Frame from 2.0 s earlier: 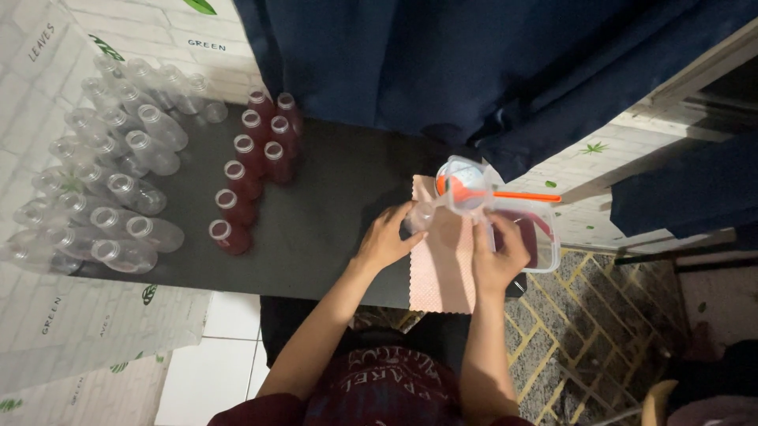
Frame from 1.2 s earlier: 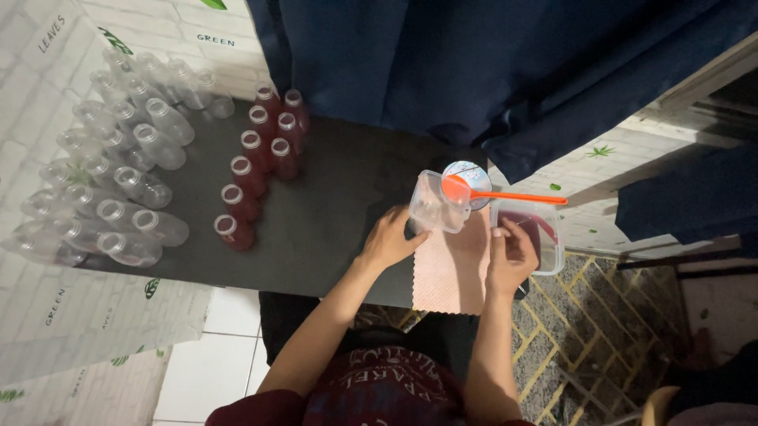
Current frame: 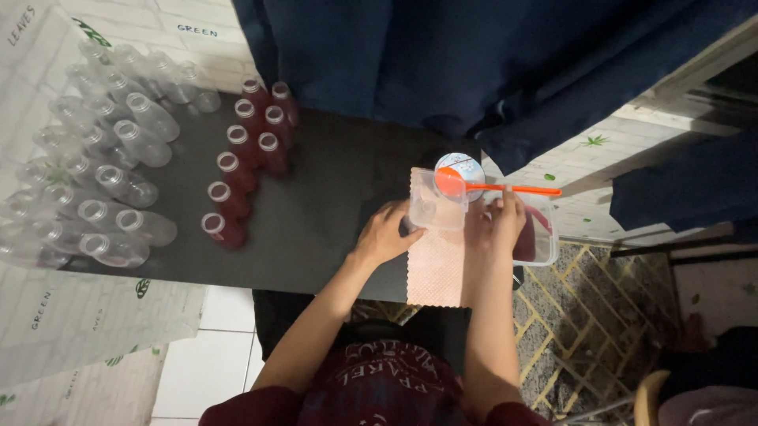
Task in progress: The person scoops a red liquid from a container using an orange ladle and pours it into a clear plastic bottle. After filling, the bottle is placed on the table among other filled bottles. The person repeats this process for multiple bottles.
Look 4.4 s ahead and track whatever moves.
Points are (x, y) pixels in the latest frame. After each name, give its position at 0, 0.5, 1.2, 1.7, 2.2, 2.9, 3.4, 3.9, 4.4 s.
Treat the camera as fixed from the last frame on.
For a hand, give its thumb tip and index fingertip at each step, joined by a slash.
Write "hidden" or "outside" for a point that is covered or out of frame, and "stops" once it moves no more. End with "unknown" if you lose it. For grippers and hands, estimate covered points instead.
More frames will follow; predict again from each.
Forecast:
orange ladle: (495, 187) (517, 189) (543, 221) (529, 221) (538, 217) (538, 216) (539, 211) (533, 219) (540, 214)
left hand: (425, 231)/(414, 201) (436, 232)/(427, 203) (463, 235)/(455, 208) (466, 237)/(459, 205) (470, 237)/(458, 214) (462, 237)/(450, 213) (463, 234)/(452, 203) stops
right hand: (507, 184)/(503, 192) (535, 184)/(526, 194) (554, 222)/(552, 220) (524, 219)/(525, 228) (529, 218)/(533, 224) (527, 216)/(534, 225) (528, 217)/(531, 222) (527, 216)/(530, 221) (527, 210)/(535, 221)

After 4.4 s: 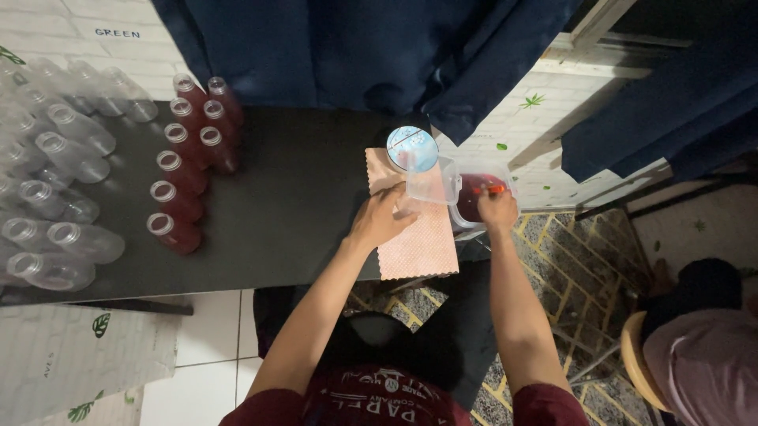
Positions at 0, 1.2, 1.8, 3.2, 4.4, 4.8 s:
orange ladle: (490, 189) (492, 190) (490, 191) (497, 195) (530, 207) (550, 197)
right hand: (479, 188)/(488, 197) (481, 195)/(489, 201) (482, 199)/(488, 204) (508, 194)/(505, 197) (551, 212)/(545, 212) (575, 203)/(567, 204)

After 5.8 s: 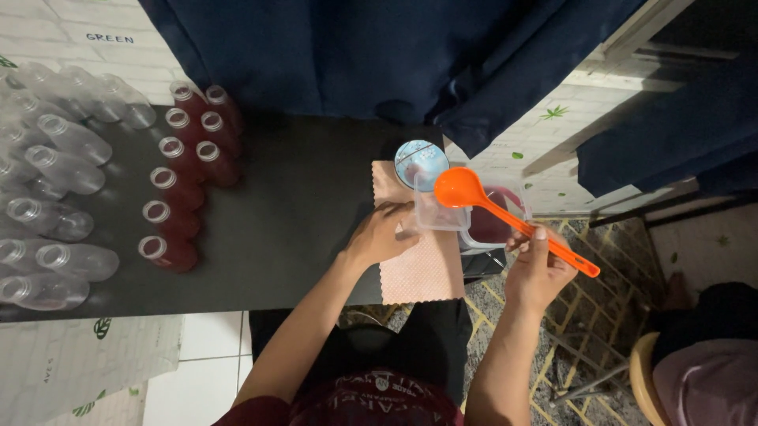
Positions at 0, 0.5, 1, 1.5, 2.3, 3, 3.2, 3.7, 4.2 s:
orange ladle: (509, 219) (508, 226) (557, 222) (501, 205) (507, 211) stops
right hand: (538, 229)/(533, 225) (535, 244)/(533, 236) (579, 229)/(579, 234) (513, 204)/(512, 203) (499, 211)/(504, 214) (496, 216)/(501, 224) (498, 207)/(502, 218) (516, 209)/(508, 219) (526, 209)/(516, 214)

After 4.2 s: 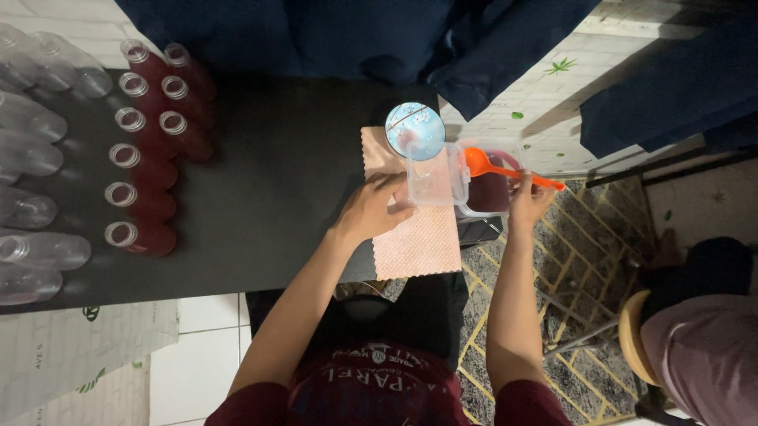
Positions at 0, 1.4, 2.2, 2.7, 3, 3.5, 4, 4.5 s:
orange ladle: (510, 173) (551, 199) (520, 193) (519, 192) (517, 190) (519, 189) (536, 177) (487, 175)
right hand: (527, 172)/(516, 178) (576, 206)/(565, 209) (555, 200)/(542, 200) (555, 203)/(543, 199) (555, 205)/(544, 199) (562, 207)/(550, 200) (558, 176)/(549, 180) (490, 170)/(488, 174)

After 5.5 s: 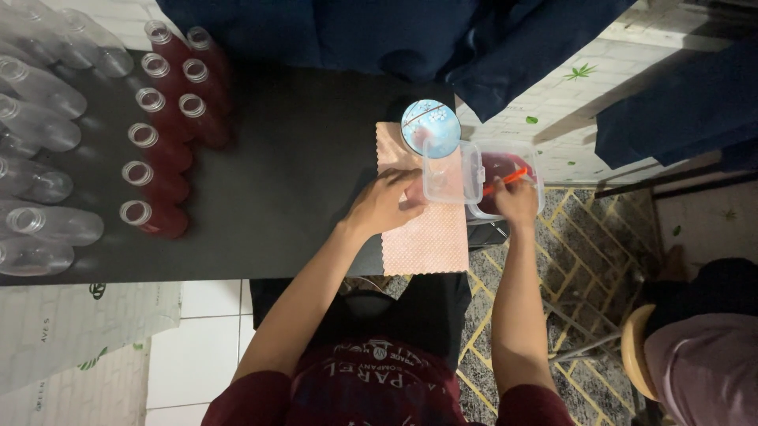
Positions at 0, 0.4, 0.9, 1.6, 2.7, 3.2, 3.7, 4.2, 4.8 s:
orange ladle: (501, 182) (520, 179) (522, 178) (539, 184) (594, 209) (546, 202) (529, 194) (525, 195) (572, 188)
right hand: (493, 181)/(495, 186) (510, 180)/(510, 187) (536, 179)/(523, 185) (558, 192)/(551, 194) (624, 224)/(610, 224) (578, 213)/(569, 214) (565, 206)/(554, 203) (560, 210)/(553, 205) (610, 200)/(590, 212)

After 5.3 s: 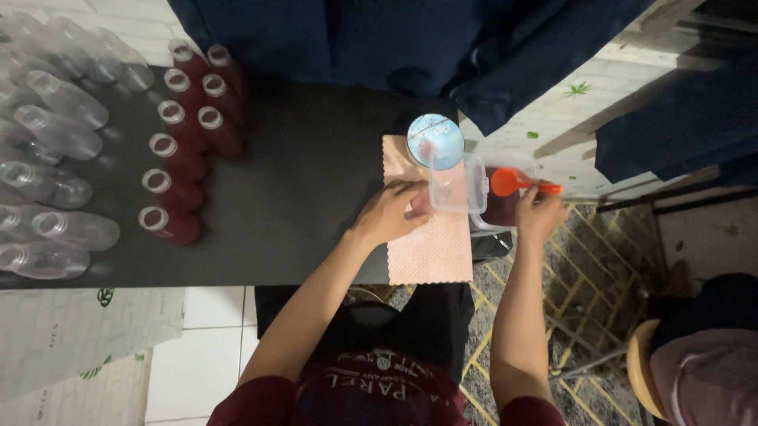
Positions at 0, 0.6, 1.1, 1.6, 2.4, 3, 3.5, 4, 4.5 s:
orange ladle: (522, 185) (501, 192) (506, 191) (510, 187) (512, 188) (527, 190) (538, 196) (543, 219) (568, 223)
right hand: (536, 187)/(533, 191) (493, 194)/(496, 201) (498, 191)/(502, 196) (501, 195)/(505, 201) (526, 189)/(521, 197) (546, 195)/(534, 198) (556, 205)/(550, 203) (564, 226)/(558, 230) (590, 234)/(582, 234)

